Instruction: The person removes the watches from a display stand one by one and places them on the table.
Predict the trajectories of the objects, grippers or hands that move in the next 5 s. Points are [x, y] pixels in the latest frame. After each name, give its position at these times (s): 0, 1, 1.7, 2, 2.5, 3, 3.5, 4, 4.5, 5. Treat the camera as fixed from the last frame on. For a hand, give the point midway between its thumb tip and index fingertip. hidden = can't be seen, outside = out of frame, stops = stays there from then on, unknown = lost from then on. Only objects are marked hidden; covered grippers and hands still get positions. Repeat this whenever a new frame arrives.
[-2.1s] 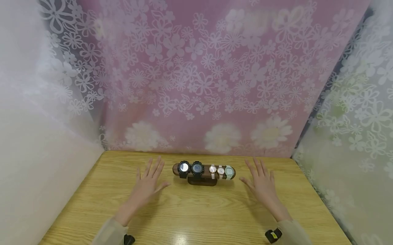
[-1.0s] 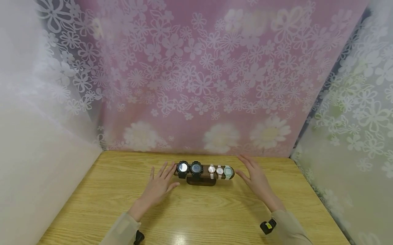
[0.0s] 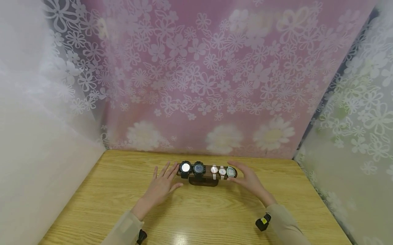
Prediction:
mint green digital watch: [232, 173] [232, 173] [232, 173] [232, 172] [234, 173] [240, 174] [243, 175] [242, 180] [240, 185] [235, 196]
right hand: [232, 171] [232, 172] [233, 172] [232, 171] [234, 172] [241, 173] [243, 174] [242, 179] [239, 184] [237, 196]

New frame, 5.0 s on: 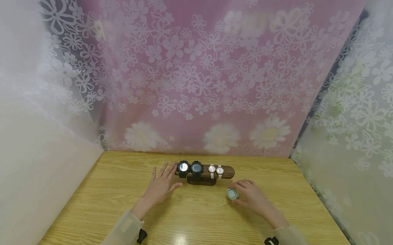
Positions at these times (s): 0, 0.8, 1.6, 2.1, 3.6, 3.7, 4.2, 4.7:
mint green digital watch: [233, 194] [228, 202] [228, 203] [232, 205] stops
right hand: [234, 194] [229, 201] [228, 200] [233, 187] [222, 170] [222, 170] [221, 170] [225, 171]

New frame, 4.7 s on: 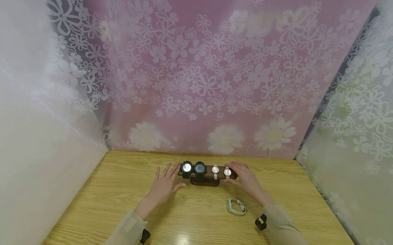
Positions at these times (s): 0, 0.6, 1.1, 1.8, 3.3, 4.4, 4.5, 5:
small white-faced watch with beige strap: [227, 172] [234, 173] [243, 173] [246, 177] [257, 206] stops
right hand: [229, 172] [234, 172] [244, 173] [247, 175] [258, 207] [256, 192] [254, 190] [245, 178]

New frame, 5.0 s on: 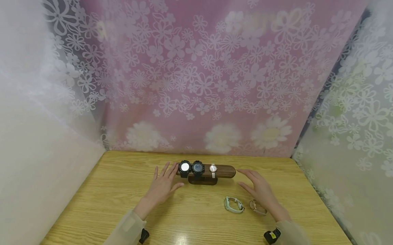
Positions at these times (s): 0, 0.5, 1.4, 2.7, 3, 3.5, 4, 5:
small rose-gold watch with pale pink strap: [213, 169] [213, 169] [213, 169] [222, 169] [225, 170] [226, 170] [229, 170] [241, 173]
right hand: [242, 176] [227, 168] [212, 169] [222, 171] [225, 171] [226, 171] [229, 171] [240, 172]

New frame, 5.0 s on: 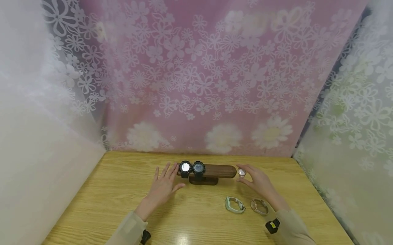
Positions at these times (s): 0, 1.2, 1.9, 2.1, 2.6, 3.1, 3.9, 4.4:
small rose-gold watch with pale pink strap: [242, 173] [278, 190] [280, 207] [280, 207] [282, 208] stops
right hand: [241, 172] [278, 190] [280, 209] [280, 209] [279, 202] [274, 193] [248, 180] [228, 176]

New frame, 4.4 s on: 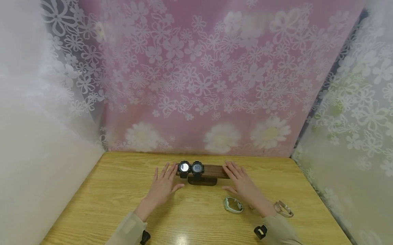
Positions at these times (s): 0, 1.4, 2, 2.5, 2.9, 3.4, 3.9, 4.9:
black digital sports watch: [184, 168] [184, 168] [185, 168] [178, 168] [171, 170] [168, 174] [167, 176] [173, 199]
left hand: [185, 175] [189, 165] [192, 167] [186, 168] [178, 170] [176, 173] [175, 177] [182, 199]

